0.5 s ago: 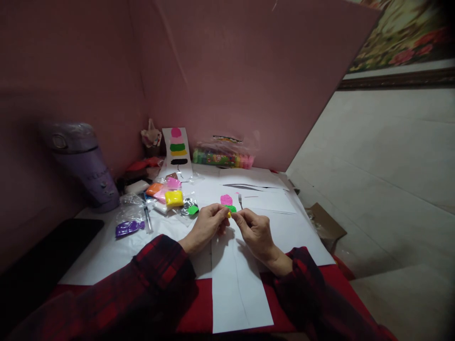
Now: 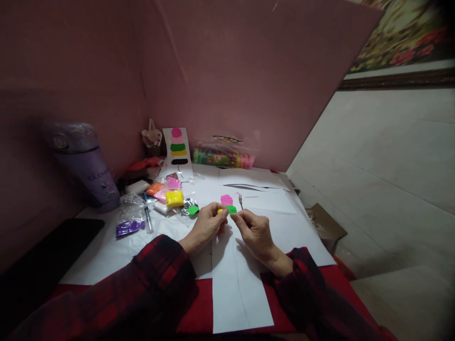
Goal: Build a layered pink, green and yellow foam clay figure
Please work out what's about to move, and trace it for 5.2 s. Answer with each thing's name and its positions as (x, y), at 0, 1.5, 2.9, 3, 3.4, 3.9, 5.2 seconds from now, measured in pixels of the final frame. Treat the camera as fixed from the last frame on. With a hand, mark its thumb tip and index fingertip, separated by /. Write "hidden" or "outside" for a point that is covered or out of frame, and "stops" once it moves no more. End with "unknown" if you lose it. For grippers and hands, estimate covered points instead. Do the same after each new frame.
right hand: (233, 215)/(234, 225) (231, 216)/(231, 224) (227, 222)/(226, 228) (227, 222)/(226, 229) (226, 224)/(225, 230) (224, 231)/(224, 237) (224, 233)/(223, 237)

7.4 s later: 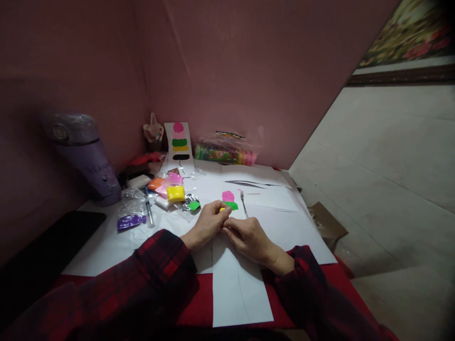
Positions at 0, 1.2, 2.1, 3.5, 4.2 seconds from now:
right hand: (226, 228)/(224, 233) (226, 230)/(226, 236) (226, 230)/(225, 235) (227, 230)/(226, 236) (233, 212)/(235, 212)

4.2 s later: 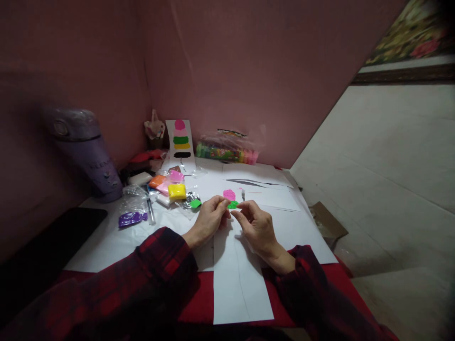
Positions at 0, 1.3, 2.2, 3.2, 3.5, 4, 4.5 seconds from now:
left hand: (232, 199)/(231, 206) (236, 203)/(231, 215) (233, 198)/(230, 201) (239, 206)/(232, 212) stops

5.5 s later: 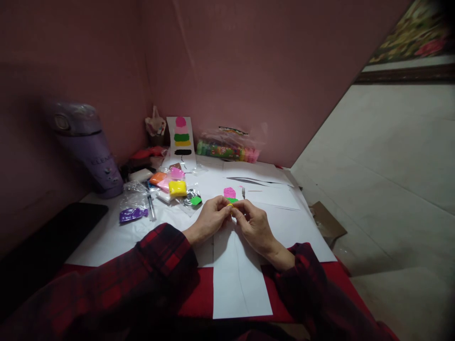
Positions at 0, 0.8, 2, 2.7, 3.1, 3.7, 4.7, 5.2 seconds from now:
small piece of yellow foam clay: hidden (236, 207) (237, 208) (238, 203) (235, 202) (238, 200) (235, 195) (232, 197)
left hand: (239, 204)/(230, 209) (239, 201)/(232, 208) (240, 203)/(233, 211) (239, 205)/(234, 206) (240, 203)/(234, 205) (239, 200)/(235, 198) (235, 196)/(231, 198) (239, 199)/(233, 201)
right hand: (233, 208)/(231, 210) (236, 206)/(233, 208) (232, 210)/(234, 209) (239, 198)/(241, 203) (236, 204)/(235, 204) (244, 195)/(240, 198) (237, 194)/(237, 196) (233, 200)/(234, 198)

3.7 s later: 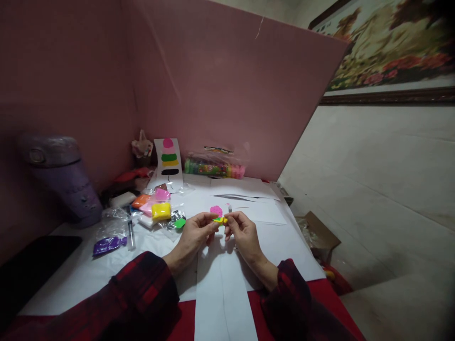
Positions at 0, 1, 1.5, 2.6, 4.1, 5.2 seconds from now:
left hand: (223, 222)/(220, 219) (219, 217)/(216, 219) (223, 220)/(218, 223) (219, 218)/(218, 215) (215, 217)/(211, 218) (215, 216)/(213, 217)
right hand: (228, 216)/(225, 219) (222, 214)/(222, 217) (217, 221)/(218, 219) (223, 214)/(222, 217) (220, 220)/(220, 223) (220, 215)/(221, 218)

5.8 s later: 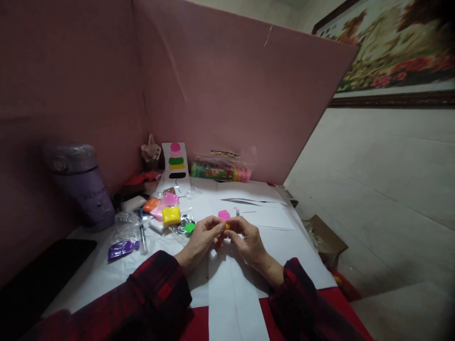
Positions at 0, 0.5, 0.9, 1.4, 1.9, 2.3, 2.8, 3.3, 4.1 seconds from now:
left hand: (228, 224)/(225, 229) (224, 219)/(220, 222) (230, 226)/(225, 227) (228, 226)/(223, 228) (230, 226)/(227, 225) (228, 223)/(225, 228) (221, 220)/(216, 220) (225, 221)/(224, 220) (228, 225)/(224, 223)
right hand: (227, 229)/(225, 227) (233, 220)/(234, 222) (226, 228)/(225, 227) (227, 228)/(229, 230) (229, 224)/(226, 224) (227, 227)/(226, 228) (231, 222)/(232, 224) (231, 223)/(232, 223) (228, 226)/(227, 227)

